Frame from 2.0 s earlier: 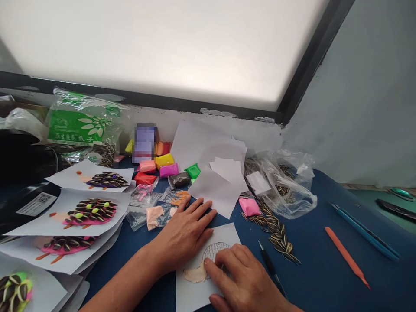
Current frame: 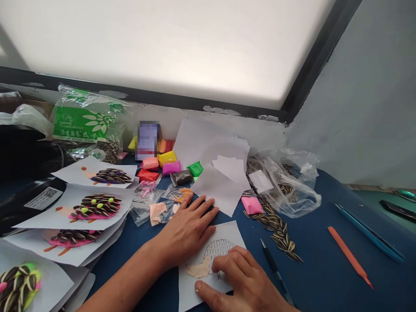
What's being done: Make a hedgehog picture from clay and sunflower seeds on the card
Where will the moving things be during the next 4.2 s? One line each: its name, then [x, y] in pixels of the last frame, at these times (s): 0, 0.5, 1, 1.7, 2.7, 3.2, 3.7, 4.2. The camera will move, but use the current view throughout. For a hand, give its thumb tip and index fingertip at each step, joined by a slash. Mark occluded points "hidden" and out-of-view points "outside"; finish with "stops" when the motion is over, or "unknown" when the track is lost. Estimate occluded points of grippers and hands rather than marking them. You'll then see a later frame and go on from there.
right hand: [206, 303]/[199, 282] [205, 306]/[199, 276] [213, 293]/[202, 277] outside/[206, 265] [230, 264]/[211, 255] [225, 271]/[206, 260] [225, 271]/[205, 262] [218, 279]/[206, 263]

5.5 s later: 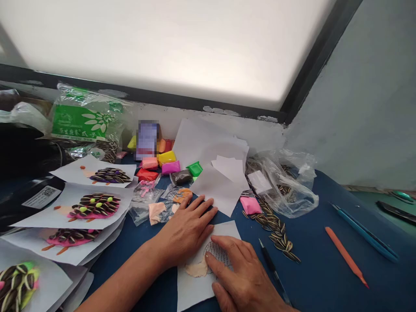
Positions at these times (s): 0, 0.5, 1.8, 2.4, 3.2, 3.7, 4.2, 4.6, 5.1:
left hand: [212, 225]/[219, 209] [212, 225]/[219, 210] [212, 224]/[219, 210] [213, 224]/[219, 210] [212, 224]/[219, 210] [211, 225]/[215, 212] [197, 213]/[214, 209] [201, 200]/[203, 205] [199, 207]/[206, 209]
right hand: [216, 277]/[207, 257] [206, 300]/[200, 265] outside/[201, 277] [213, 307]/[208, 272] [209, 290]/[201, 282] [225, 282]/[221, 281] [237, 249]/[234, 259] [229, 261]/[221, 254] [232, 228]/[231, 239]

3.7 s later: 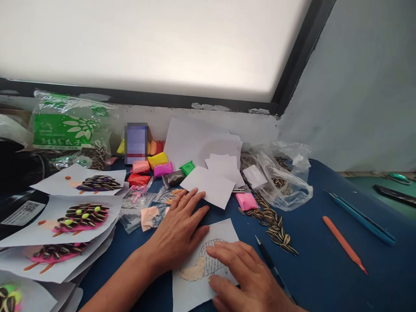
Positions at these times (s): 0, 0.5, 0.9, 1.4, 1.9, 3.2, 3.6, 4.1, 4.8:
blank white paper square: [209, 185] [209, 185] [209, 185] [209, 185] [208, 194] [222, 184] [219, 188] [219, 189] [185, 186]
small white paper sheets: [224, 167] [224, 167] [224, 167] [224, 167] [224, 167] [229, 156] [227, 156] [231, 154] [240, 166]
left hand: [206, 225]/[210, 211] [191, 214]/[209, 209] [194, 201]/[197, 206] [193, 208]/[201, 209] [194, 211]/[207, 211] [179, 203]/[184, 189] [166, 190]/[177, 184] [181, 203]/[184, 209] [171, 198]/[184, 187]
right hand: [219, 285]/[216, 283] [233, 248]/[230, 258] [225, 261]/[218, 254] [227, 227]/[227, 237] [217, 190]/[212, 176] [233, 165]/[225, 165] [226, 166]/[218, 161] [227, 167]/[218, 158] [201, 168]/[195, 155]

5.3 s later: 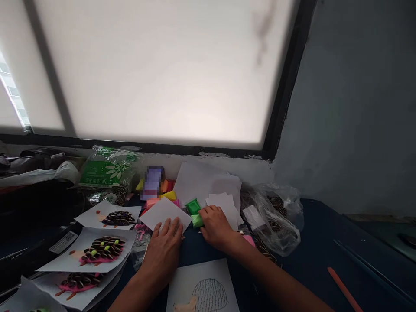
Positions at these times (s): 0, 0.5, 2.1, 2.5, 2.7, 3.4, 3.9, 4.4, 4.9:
light green clay packet: [197, 221] [203, 198] [184, 241] [177, 227] [179, 230] [187, 236] [186, 251] [185, 261] [188, 260]
pink clay packet: [249, 240] [249, 240] [249, 218] [217, 229] [192, 226] stops
small white paper sheets: [224, 208] [224, 208] [224, 208] [224, 208] [210, 215] [226, 214] stops
left hand: [177, 237]/[183, 226] [186, 227]/[190, 216] [196, 234]/[192, 229] [185, 224]/[183, 216] [189, 228]/[188, 222] [194, 231]/[194, 225] [197, 234]/[199, 233] [198, 236]/[198, 238] [198, 242]/[198, 234]
right hand: [203, 227]/[197, 219] [203, 211]/[199, 201] [248, 211]/[246, 209] [225, 212]/[220, 211] [211, 214]/[204, 210] [209, 225]/[205, 228] [204, 242]/[205, 251] [206, 246]/[208, 251] [201, 255]/[199, 241]

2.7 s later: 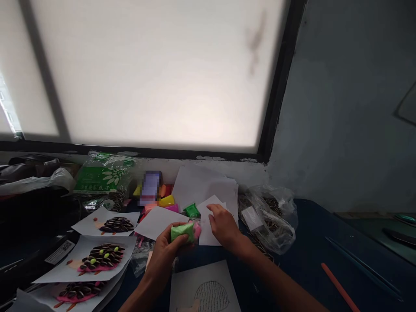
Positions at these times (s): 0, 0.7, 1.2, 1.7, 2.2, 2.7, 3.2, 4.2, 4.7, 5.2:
light green clay packet: [183, 232] [190, 238] [191, 249] [191, 257] [193, 257] [194, 258] [194, 263] [197, 261] [202, 268] [198, 266]
small white paper sheets: [211, 217] [225, 217] stops
left hand: [189, 231]/[188, 225] [194, 234]/[194, 228] [198, 237]/[199, 236] [199, 238]/[198, 240] [199, 244]/[198, 236] [198, 244]/[198, 238] [202, 244]/[197, 242] [207, 251]/[200, 245] [213, 253]/[203, 251] [207, 253]/[205, 245]
right hand: [210, 217]/[203, 213] [209, 228]/[205, 231] [205, 244]/[205, 253] [207, 248]/[209, 253] [202, 257]/[200, 243] [206, 247]/[204, 253] [204, 263]/[196, 250] [202, 274]/[205, 255] [204, 267]/[210, 261] [204, 258]/[204, 252]

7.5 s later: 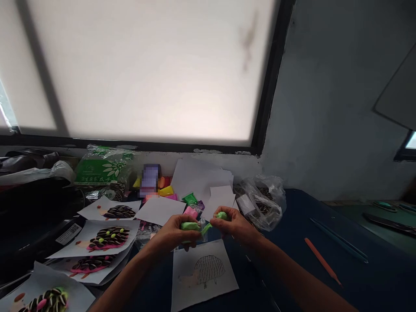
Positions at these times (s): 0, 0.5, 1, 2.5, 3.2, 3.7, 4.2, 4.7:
light green clay packet: [192, 227] [192, 228] [193, 229] [192, 240] [177, 212] [172, 220] stops
small lump of light green clay: [221, 216] [215, 229] [216, 231] [221, 228] [211, 225] [212, 236] [212, 248] [210, 248]
left hand: [205, 235]/[200, 229] [205, 234]/[199, 229] [203, 239]/[199, 232] [205, 218]/[201, 228] [175, 213]/[175, 207] [214, 232]/[209, 241] [216, 246]/[215, 248] [214, 247]/[212, 253]
right hand: [211, 219]/[217, 220] [205, 242]/[208, 238] [207, 241]/[209, 242] [205, 234]/[212, 239] [204, 226]/[208, 230] [199, 242]/[206, 234] [208, 248]/[208, 253] [207, 253]/[207, 256]

